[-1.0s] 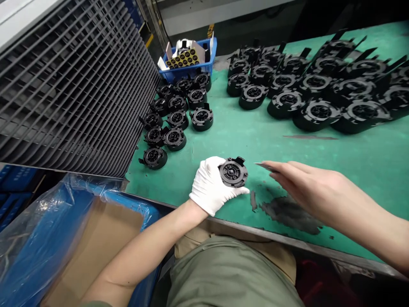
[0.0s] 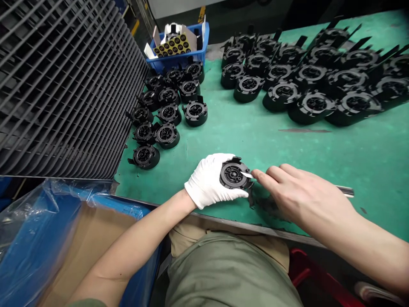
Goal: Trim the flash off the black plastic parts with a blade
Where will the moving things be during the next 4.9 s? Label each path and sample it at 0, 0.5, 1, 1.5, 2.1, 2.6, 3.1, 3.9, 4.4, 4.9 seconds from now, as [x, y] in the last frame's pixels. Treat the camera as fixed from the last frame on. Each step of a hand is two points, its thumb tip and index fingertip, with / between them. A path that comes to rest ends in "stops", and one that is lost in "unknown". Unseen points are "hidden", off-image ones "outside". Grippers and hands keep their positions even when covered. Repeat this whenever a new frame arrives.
utility knife with cream handle: [298, 184] [291, 186] hidden hidden [282, 162] [289, 160] [288, 189] [289, 191] [295, 194] [302, 177]
left hand: [248, 200]/[237, 159] [247, 199]/[237, 157] [252, 199]/[240, 161] [245, 204]/[242, 155] [245, 202]/[241, 158] [244, 201]/[241, 157] [240, 197]/[247, 157] [246, 205]/[232, 161] [240, 196]/[247, 172] unknown
right hand: [279, 183]/[258, 181] [283, 185]/[258, 171] unknown

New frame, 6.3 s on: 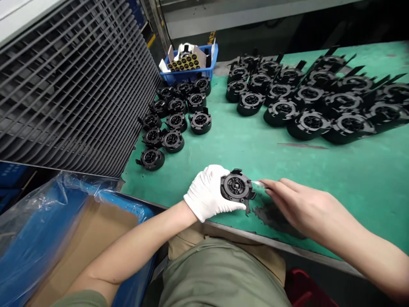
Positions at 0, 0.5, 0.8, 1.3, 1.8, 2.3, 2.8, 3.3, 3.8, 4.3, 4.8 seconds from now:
round black plastic part: [236, 186] [236, 188] [237, 188] [239, 188] [236, 187] [236, 186] [236, 184] [237, 185] [237, 186] [238, 185] [233, 174]
utility knife with cream handle: [291, 198] [289, 200] [287, 201] [293, 202] [298, 194] [299, 193] [298, 189] [290, 205] [301, 209] [302, 208] [300, 179]
left hand: [247, 212]/[231, 177] [245, 214]/[239, 171] [246, 213]/[239, 173] [246, 213]/[239, 171] [245, 212]/[237, 169] [245, 213]/[238, 170] [245, 211]/[238, 170] [244, 207]/[241, 169] [244, 206]/[241, 170] [244, 206]/[241, 170] [245, 197]/[230, 157]
right hand: [272, 192]/[259, 182] [279, 199]/[258, 187] [278, 202]/[257, 185] [278, 201]/[251, 184] [275, 197]/[253, 185] [273, 195]/[251, 186] [274, 192]/[250, 179] [275, 198]/[257, 184] [278, 201]/[267, 201] [281, 202]/[258, 191] [274, 183]/[263, 179]

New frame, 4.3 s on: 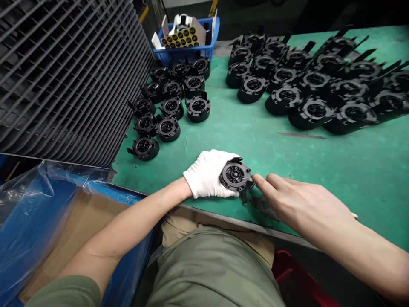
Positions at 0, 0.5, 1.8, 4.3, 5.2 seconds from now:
round black plastic part: [236, 175] [231, 164] [234, 176] [235, 172] [239, 170]
utility knife with cream handle: [299, 197] [301, 168] [276, 206] [281, 169] [281, 190]
left hand: [241, 196]/[240, 160] [243, 186]/[229, 147] [248, 192]/[229, 166] [241, 195]/[244, 155] [259, 194]/[236, 163]
right hand: [278, 191]/[256, 180] [273, 172]/[262, 168] [271, 199]/[252, 187] [267, 153]/[263, 154] [282, 198]/[261, 171]

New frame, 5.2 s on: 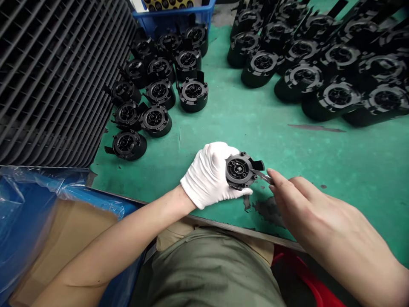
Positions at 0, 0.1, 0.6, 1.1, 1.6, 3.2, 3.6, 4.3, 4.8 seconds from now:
round black plastic part: [241, 170] [241, 170] [241, 170] [240, 167] [237, 165] [236, 167] [236, 164] [277, 158] [305, 139]
utility knife with cream handle: [291, 194] [291, 195] [297, 190] [301, 191] [295, 188] [283, 183] [300, 181] [317, 188] [356, 173]
left hand: [264, 199]/[237, 161] [263, 199]/[237, 160] [261, 200]/[237, 158] [252, 195]/[238, 146] [253, 198]/[223, 145] [253, 192]/[235, 159] [251, 193]/[235, 147] [261, 184]/[243, 133] [234, 163]/[222, 133]
right hand: [290, 203]/[267, 171] [290, 203]/[264, 172] [300, 199]/[269, 186] [285, 188]/[265, 178] [279, 184]/[271, 168] [277, 178]/[255, 171] [280, 176]/[269, 167] [298, 172]/[286, 167] [322, 155]/[318, 163]

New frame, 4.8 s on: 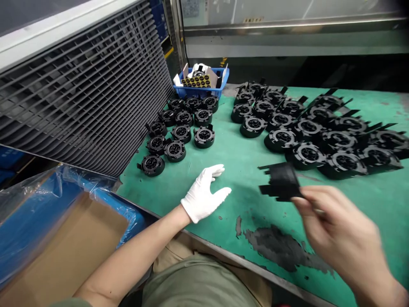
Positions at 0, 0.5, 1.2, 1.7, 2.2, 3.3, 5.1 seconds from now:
round black plastic part: [281, 182] [252, 194] [238, 199] [229, 197] [222, 200] [223, 203] [221, 205]
utility knife with cream handle: [316, 213] [264, 240] [258, 237] [297, 232] [266, 227] [261, 220] hidden
left hand: [231, 192]/[223, 167] [262, 241]/[239, 166] [250, 237]/[237, 189] [234, 218]/[226, 198] [224, 216]/[233, 181] [225, 211]/[230, 199] [222, 210]/[227, 202]
right hand: [291, 195]/[293, 202] [268, 205]/[257, 213] [253, 204]/[246, 222] [273, 217]/[257, 208] [254, 223]/[239, 213] [248, 215]/[251, 227] unknown

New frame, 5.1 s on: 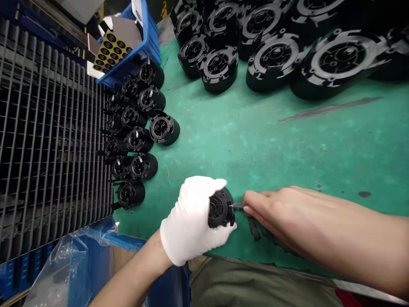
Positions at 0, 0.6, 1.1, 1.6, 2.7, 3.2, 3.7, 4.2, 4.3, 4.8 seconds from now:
round black plastic part: [220, 209] [221, 209] [221, 208] [220, 210] [218, 201] stops
utility knife with cream handle: hidden [282, 213] [281, 200] [286, 192] [270, 211] [288, 226] [306, 264] [277, 225] [271, 216] [283, 207]
left hand: [226, 213]/[225, 204] [227, 214]/[224, 208] [230, 215]/[227, 183] [238, 221]/[231, 192] [231, 213]/[221, 201] [222, 215]/[223, 207] [224, 214]/[223, 192] [222, 212]/[220, 186] [222, 212]/[219, 186] [223, 216]/[224, 201]

